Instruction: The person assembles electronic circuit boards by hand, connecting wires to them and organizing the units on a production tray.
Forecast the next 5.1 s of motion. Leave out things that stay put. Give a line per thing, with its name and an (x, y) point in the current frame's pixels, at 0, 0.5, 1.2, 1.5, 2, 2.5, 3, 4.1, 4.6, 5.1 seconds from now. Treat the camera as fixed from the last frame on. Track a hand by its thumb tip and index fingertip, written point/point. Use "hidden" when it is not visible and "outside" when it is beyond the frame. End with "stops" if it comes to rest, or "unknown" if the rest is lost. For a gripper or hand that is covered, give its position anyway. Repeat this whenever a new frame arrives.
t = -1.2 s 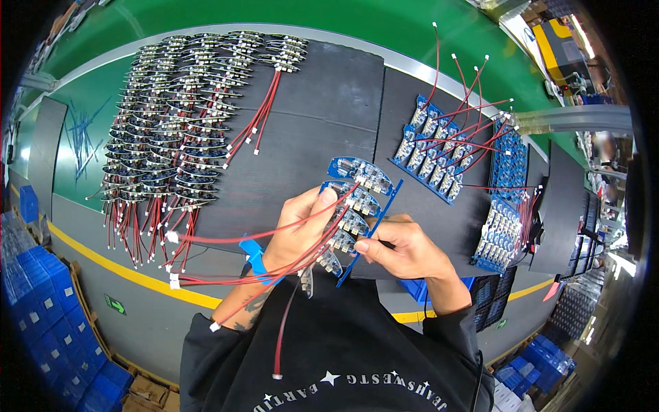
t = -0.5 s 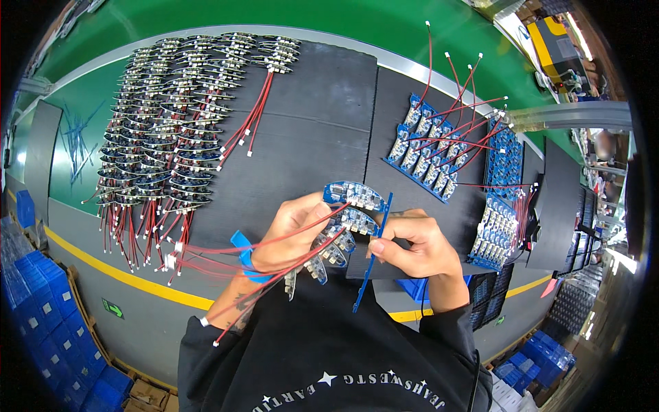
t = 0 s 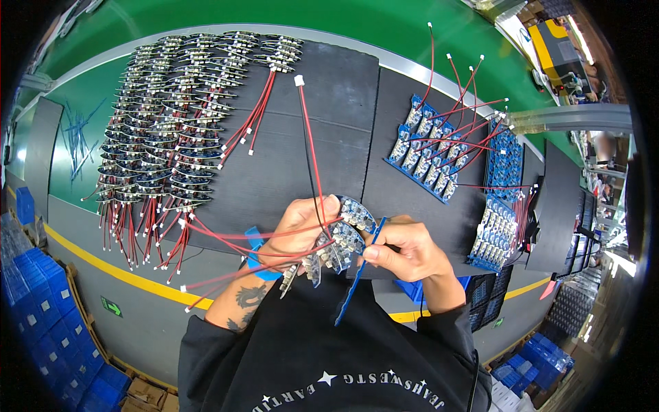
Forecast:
bunch of small circuit boards with red wires: (335, 239) (341, 192) (343, 181) (380, 183) (394, 201) (370, 200) (314, 201) (307, 198) (304, 196) (297, 200)
thin blue circuit board edge strip: (360, 271) (404, 233) stops
left hand: (336, 196)/(349, 224) (337, 167)/(334, 174) (351, 200)/(340, 156) (329, 219)/(314, 202) (315, 240)/(291, 218) (304, 202)/(292, 197) (280, 231)/(273, 225) (296, 232)/(287, 220) (294, 225)/(284, 225) (278, 226)/(274, 220)
right hand: (364, 257)/(366, 260) (415, 189)/(421, 175) (365, 193)/(353, 165) (386, 197)/(384, 167) (401, 214)/(400, 182) (375, 219)/(372, 190) (334, 222)/(324, 206) (332, 199)/(331, 181) (264, 287)/(256, 273) (314, 244)/(313, 228)

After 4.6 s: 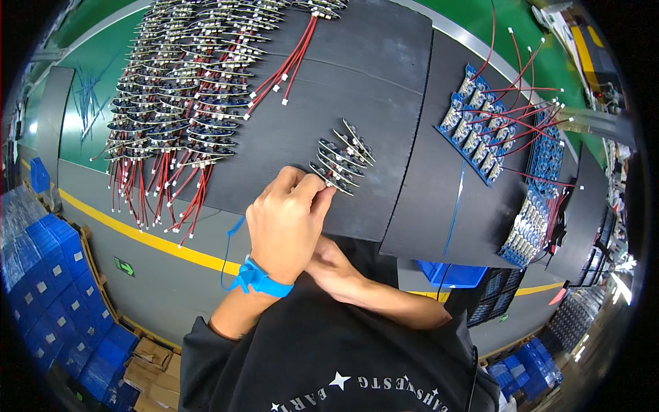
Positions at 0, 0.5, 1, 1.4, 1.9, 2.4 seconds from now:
bunch of small circuit boards with red wires: (342, 160) (334, 164) (322, 75) (310, 33) (312, 42) (312, 41)
left hand: (328, 191)/(316, 190) (309, 191)/(306, 184) (304, 112)/(297, 113) (300, 67)/(285, 71) (297, 69)/(284, 68) (295, 68)/(284, 69)
right hand: (287, 258)/(279, 241) (350, 216)/(351, 197) (351, 66)/(340, 46) (337, 26)/(334, 12) (342, 35)/(343, 30) (338, 32)/(338, 32)

